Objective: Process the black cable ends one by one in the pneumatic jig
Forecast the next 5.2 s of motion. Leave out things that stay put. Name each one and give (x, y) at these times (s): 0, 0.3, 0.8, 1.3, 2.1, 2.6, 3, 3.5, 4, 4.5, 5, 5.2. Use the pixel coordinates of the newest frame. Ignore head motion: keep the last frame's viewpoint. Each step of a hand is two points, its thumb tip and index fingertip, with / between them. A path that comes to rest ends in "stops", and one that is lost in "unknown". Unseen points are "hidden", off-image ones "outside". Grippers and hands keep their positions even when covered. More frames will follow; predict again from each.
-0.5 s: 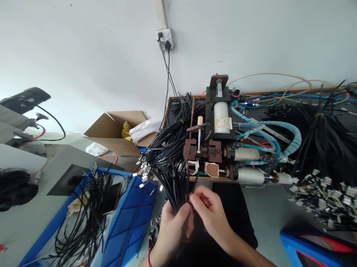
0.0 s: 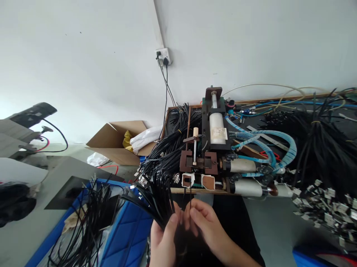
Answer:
bundle of black cables: (162, 210) (165, 206) (171, 201) (171, 206) (174, 198) (175, 194) (171, 196) (171, 206) (172, 203) (173, 199) (175, 196) (175, 195)
right hand: (189, 209)/(187, 223) (195, 202)/(193, 219) (196, 197)/(193, 208) (186, 209)/(198, 217) (194, 207)/(192, 213) (195, 200)/(190, 205) (195, 201)/(193, 211) (194, 216)/(189, 213) (186, 223)/(188, 227) (192, 221)/(190, 236) (200, 198)/(201, 214) (199, 196)/(200, 211)

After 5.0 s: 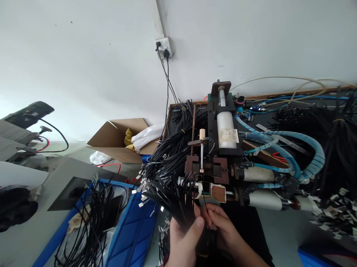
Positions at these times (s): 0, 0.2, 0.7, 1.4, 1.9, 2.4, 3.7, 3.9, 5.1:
bundle of black cables: (181, 209) (181, 208) (179, 208) (180, 214) (182, 211) (173, 211) (171, 207) (171, 209) (176, 204)
left hand: (202, 216)/(198, 219) (202, 214)/(199, 217) (196, 211)/(194, 214) (195, 222)/(191, 216) (197, 220)/(193, 215) (193, 213)/(188, 216) (189, 209)/(188, 214) (190, 211)/(190, 215) (193, 212)/(189, 210)
right hand: (209, 210)/(210, 227) (209, 208)/(210, 224) (206, 206)/(207, 223) (197, 240)/(201, 240) (199, 228)/(200, 241) (203, 212)/(200, 221) (197, 205)/(197, 220) (197, 207)/(197, 219) (202, 220)/(203, 230)

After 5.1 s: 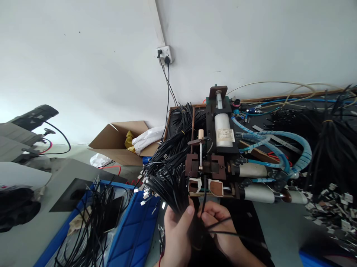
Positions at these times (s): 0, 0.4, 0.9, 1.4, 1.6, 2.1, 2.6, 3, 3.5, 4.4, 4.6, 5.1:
bundle of black cables: (177, 199) (181, 203) (179, 203) (176, 203) (176, 203) (175, 203) (180, 206) (182, 204) (180, 208) (177, 209) (180, 217) (178, 220)
left hand: (192, 205)/(189, 204) (196, 209)/(194, 214) (194, 208)/(192, 214) (191, 209)/(190, 213) (191, 208)/(190, 213) (189, 208)/(190, 215) (194, 211)/(191, 209) (196, 211)/(188, 207) (196, 218)/(194, 218) (193, 215)/(194, 220) (196, 225)/(199, 227) (194, 228)/(198, 232)
right hand: (202, 213)/(202, 223) (204, 206)/(199, 214) (202, 205)/(197, 212) (198, 204)/(193, 214) (197, 204)/(194, 212) (208, 202)/(200, 215) (201, 222)/(214, 245) (193, 222)/(198, 221) (203, 213)/(200, 220) (200, 217)/(199, 222) (216, 207)/(201, 208) (222, 200)/(211, 191)

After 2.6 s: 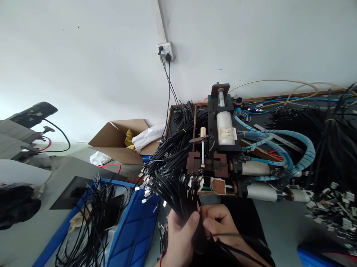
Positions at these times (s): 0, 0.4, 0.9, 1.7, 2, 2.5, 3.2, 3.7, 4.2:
bundle of black cables: (182, 204) (183, 202) (182, 206) (179, 207) (182, 215) (180, 218) (174, 215) (176, 212) (176, 211)
left hand: (196, 209)/(193, 207) (198, 209)/(190, 205) (199, 216)/(196, 216) (196, 213)/(196, 218) (198, 223)/(201, 225) (197, 226)/(200, 230) (191, 217)/(192, 222) stops
right hand: (203, 220)/(216, 243) (195, 219)/(200, 219) (205, 211)/(202, 218) (203, 215)/(201, 220) (219, 205)/(204, 206) (225, 199)/(214, 189) (206, 207)/(201, 223) (207, 201)/(207, 216) (208, 202)/(211, 218)

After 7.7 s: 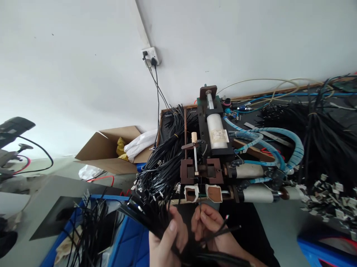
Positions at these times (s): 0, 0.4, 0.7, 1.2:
left hand: (175, 217)/(174, 210) (178, 221)/(178, 217) (179, 221)/(180, 216) (179, 221)/(179, 221)
right hand: (200, 210)/(196, 220) (199, 209)/(195, 220) (200, 211)/(195, 220) (199, 211)/(194, 207)

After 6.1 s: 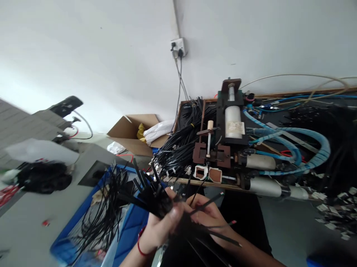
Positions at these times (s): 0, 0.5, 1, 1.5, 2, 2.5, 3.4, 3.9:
bundle of black cables: (159, 204) outside (215, 216) (208, 199) (191, 199) (180, 195) (177, 196) (175, 196)
left hand: (177, 208)/(173, 214) (32, 231)/(24, 251) (234, 230)/(231, 239) (228, 206)/(226, 210) (205, 204)/(205, 201) (197, 195)/(197, 198) unknown
right hand: (189, 211)/(188, 213) (85, 249)/(78, 234) (262, 227)/(249, 230) unknown

